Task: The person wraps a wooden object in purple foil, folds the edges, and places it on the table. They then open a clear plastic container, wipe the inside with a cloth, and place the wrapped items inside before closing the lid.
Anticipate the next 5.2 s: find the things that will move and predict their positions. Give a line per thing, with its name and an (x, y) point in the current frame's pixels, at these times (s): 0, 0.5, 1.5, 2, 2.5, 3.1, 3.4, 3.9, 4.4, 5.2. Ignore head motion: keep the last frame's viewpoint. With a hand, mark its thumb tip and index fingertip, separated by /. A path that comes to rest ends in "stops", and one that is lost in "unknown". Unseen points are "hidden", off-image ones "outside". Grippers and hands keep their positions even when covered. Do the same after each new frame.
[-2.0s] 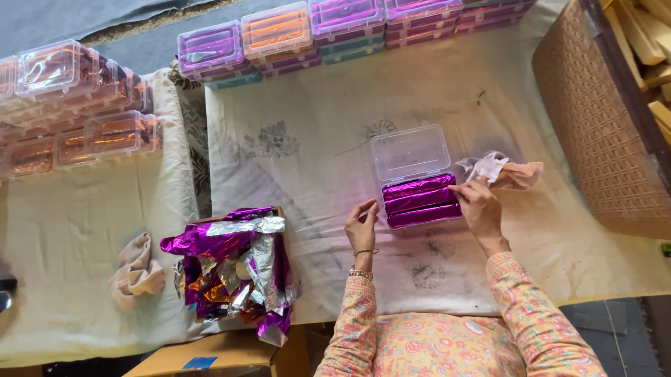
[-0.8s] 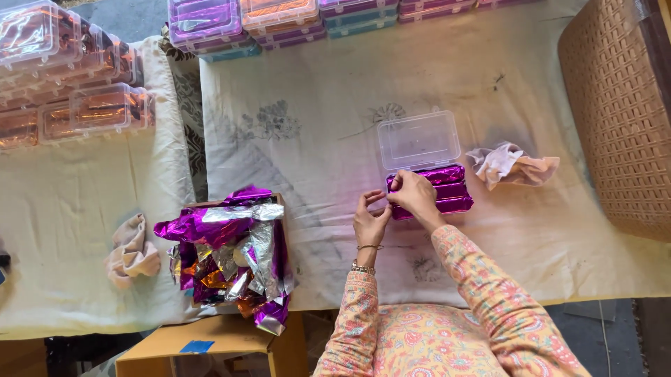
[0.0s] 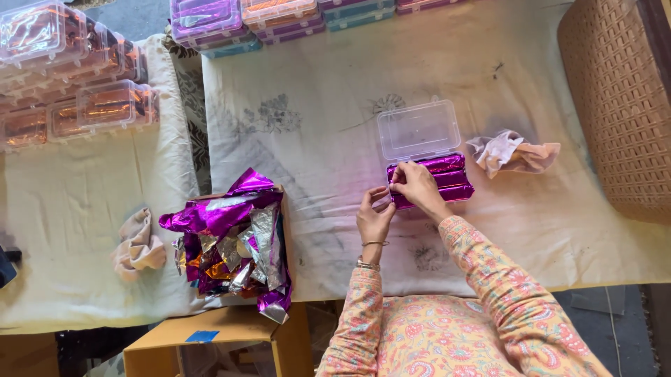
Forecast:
left hand: (395, 203)/(383, 187) (394, 202)/(386, 181) (455, 197)/(461, 189) (460, 201)/(465, 190) (468, 193)/(462, 179) (473, 190)/(457, 169) (468, 189)/(459, 169) (459, 184)/(453, 168) (458, 183)/(457, 168) (402, 201)/(391, 191)
right hand: (391, 186)/(397, 179) (474, 191)/(477, 183) (468, 192)/(472, 189) (469, 201)/(475, 192) (469, 202)/(475, 196) (474, 201)/(475, 195) (472, 198)/(477, 187) (472, 200)/(473, 191) (470, 194)/(477, 197) (474, 193)/(478, 193)

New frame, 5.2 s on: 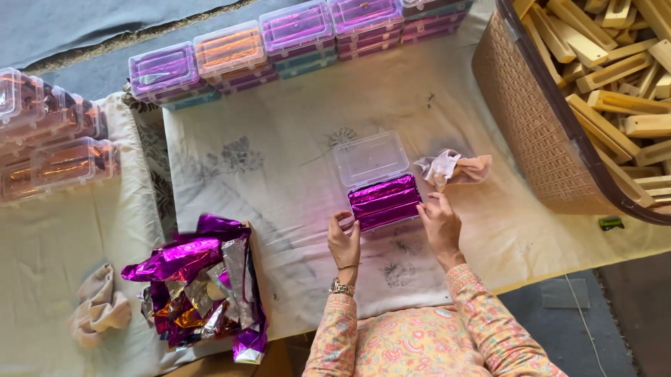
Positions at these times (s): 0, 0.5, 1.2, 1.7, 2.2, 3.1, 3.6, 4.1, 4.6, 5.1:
clear plastic container with purple foil contents: (382, 192) (387, 195) (387, 206) (381, 205) (386, 203) (391, 202) stops
pale pink and white wiping cloth: (453, 169) (453, 169) (453, 169) (453, 169) (448, 167) (369, 223) (364, 214) (378, 199) (389, 193) (395, 184)
left hand: (359, 222)/(347, 214) (339, 196)/(336, 189) (363, 216)/(344, 198) (357, 213)/(341, 198) (378, 234)/(346, 201) (370, 229)/(358, 202) (378, 230)/(355, 201) (380, 227)/(352, 199) stops
right hand: (419, 206)/(423, 206) (434, 204)/(432, 199) (432, 198)/(430, 197) (412, 205)/(412, 195) (451, 167)/(448, 153) (362, 242)/(361, 216) (366, 224)/(359, 206) (381, 208)/(369, 193) (390, 204)/(379, 195) (397, 194)/(387, 184)

